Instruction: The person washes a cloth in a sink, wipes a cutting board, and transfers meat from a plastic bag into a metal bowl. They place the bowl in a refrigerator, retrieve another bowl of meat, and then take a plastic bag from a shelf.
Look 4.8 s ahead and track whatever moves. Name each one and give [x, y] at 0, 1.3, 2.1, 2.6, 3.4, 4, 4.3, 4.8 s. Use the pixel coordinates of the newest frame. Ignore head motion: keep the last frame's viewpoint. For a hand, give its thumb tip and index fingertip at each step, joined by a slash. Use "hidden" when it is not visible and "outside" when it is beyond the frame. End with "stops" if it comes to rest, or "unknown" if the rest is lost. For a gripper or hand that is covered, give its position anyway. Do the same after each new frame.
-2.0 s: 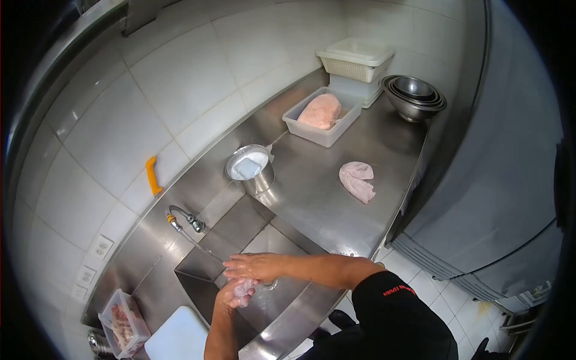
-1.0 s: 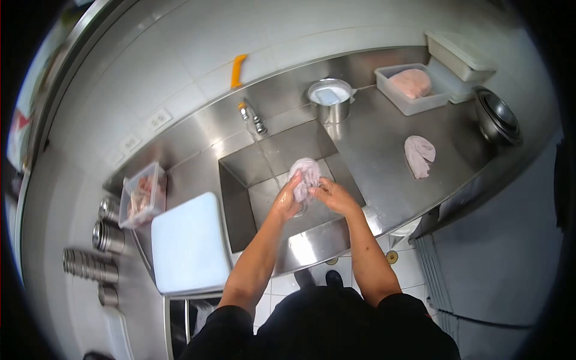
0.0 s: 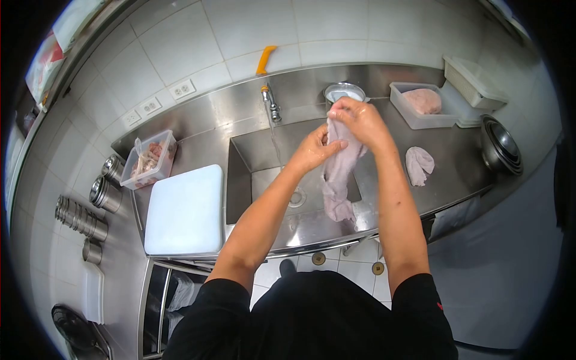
pink cloth: [340, 166] [334, 226] [342, 165] [337, 216] [323, 199] [173, 203] [135, 200] [142, 200]
left hand: [341, 143]/[341, 134] [297, 214]/[288, 214] [272, 166]/[274, 158] [276, 215]/[273, 211] [277, 188]/[281, 194] [160, 199]/[161, 198] [129, 206]/[129, 207] [143, 219]/[145, 208]
right hand: [334, 111]/[339, 113] [376, 210]/[380, 207] [409, 166]/[408, 164] [395, 200]/[396, 197] [372, 172]/[372, 177] [252, 222]/[254, 211] [258, 224]/[264, 215] [288, 226]/[301, 218]

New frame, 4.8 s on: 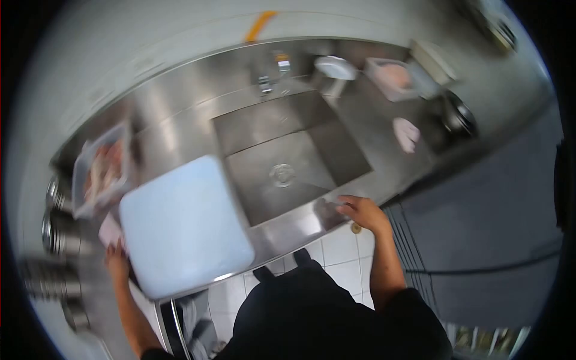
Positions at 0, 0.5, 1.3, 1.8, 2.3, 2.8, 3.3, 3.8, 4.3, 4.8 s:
pink cloth: [111, 230] [114, 241] stops
pink cloth: [406, 134] [406, 130] [370, 107] [343, 149] [303, 144] [277, 111] [270, 138] [299, 141] [325, 151] [321, 155]
left hand: [121, 255]/[118, 240] [155, 254]/[150, 244] [346, 133]/[333, 122] [341, 129]/[331, 135] [277, 129]/[274, 126] [281, 105]/[280, 101] [233, 130]/[232, 127] [290, 129]/[303, 130] [339, 146]/[334, 146] [327, 161]/[317, 160]
right hand: [340, 209]/[343, 198] [404, 141]/[407, 135] [412, 91]/[407, 81] [382, 149]/[380, 141] [351, 141]/[348, 141] [282, 127]/[275, 105] [285, 132]/[278, 125] [316, 145]/[308, 128] [331, 138]/[317, 130] [327, 151]/[323, 147]

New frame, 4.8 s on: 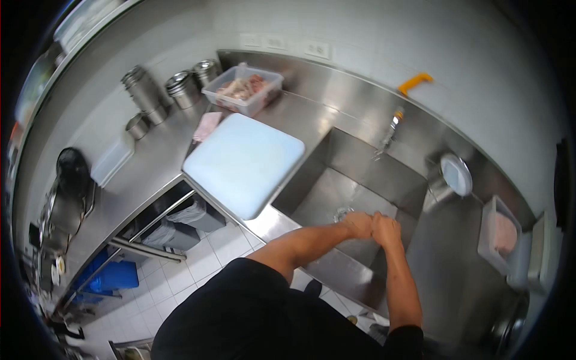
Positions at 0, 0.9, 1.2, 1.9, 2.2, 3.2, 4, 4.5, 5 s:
pink cloth: [373, 226] [401, 202] [415, 217] [409, 225] [374, 219] [306, 255] [312, 255] [321, 256] [321, 256]
chrome faucet handle: [379, 154] [379, 154] [379, 154] [379, 154] [379, 154] [379, 154] [379, 154] [389, 141] [387, 141]
left hand: [369, 234]/[366, 226] [379, 216]/[385, 195] [394, 214]/[396, 203] [384, 207]/[383, 192] [318, 190]/[317, 182] [272, 228]/[278, 210] [274, 223]/[272, 217] [277, 216]/[274, 215] [274, 217]/[272, 216]
right hand: [377, 225]/[378, 220] [418, 186]/[416, 183] [438, 166]/[436, 160] [447, 229]/[444, 222] [435, 231]/[437, 223] [347, 278]/[352, 262] [354, 266]/[360, 253] [393, 155]/[399, 139] [391, 206]/[396, 195]

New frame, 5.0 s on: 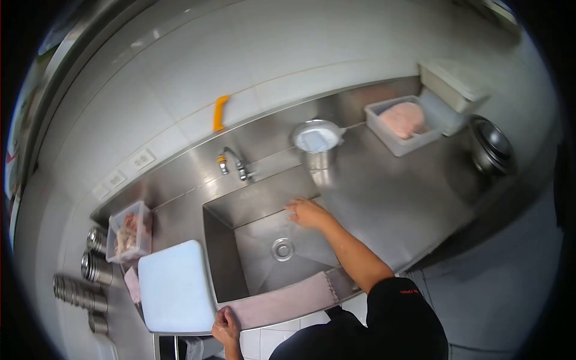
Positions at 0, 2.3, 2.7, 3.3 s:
gray refrigerator door: [495, 279] [495, 279] [524, 285] [523, 314]

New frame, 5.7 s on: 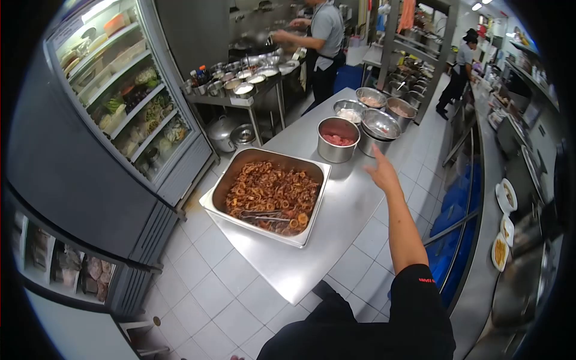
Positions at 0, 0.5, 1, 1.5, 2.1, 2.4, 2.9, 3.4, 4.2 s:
metal pot of red meat: [337, 139] [341, 137] [260, 190] [141, 273] outside hidden hidden hidden hidden
left hand: [243, 355]/[243, 354] [266, 346]/[261, 347] unknown
right hand: [360, 164]/[367, 140] [346, 164]/[350, 158] unknown

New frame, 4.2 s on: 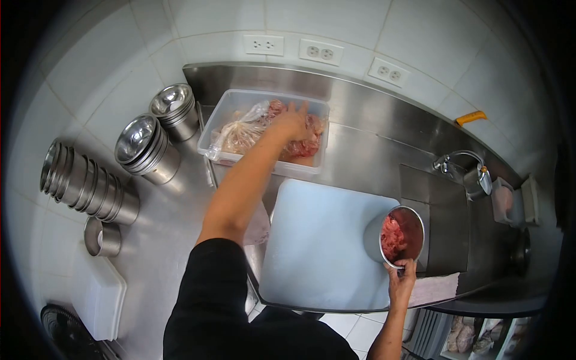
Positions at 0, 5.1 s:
metal pot of red meat: [396, 237] [384, 337]

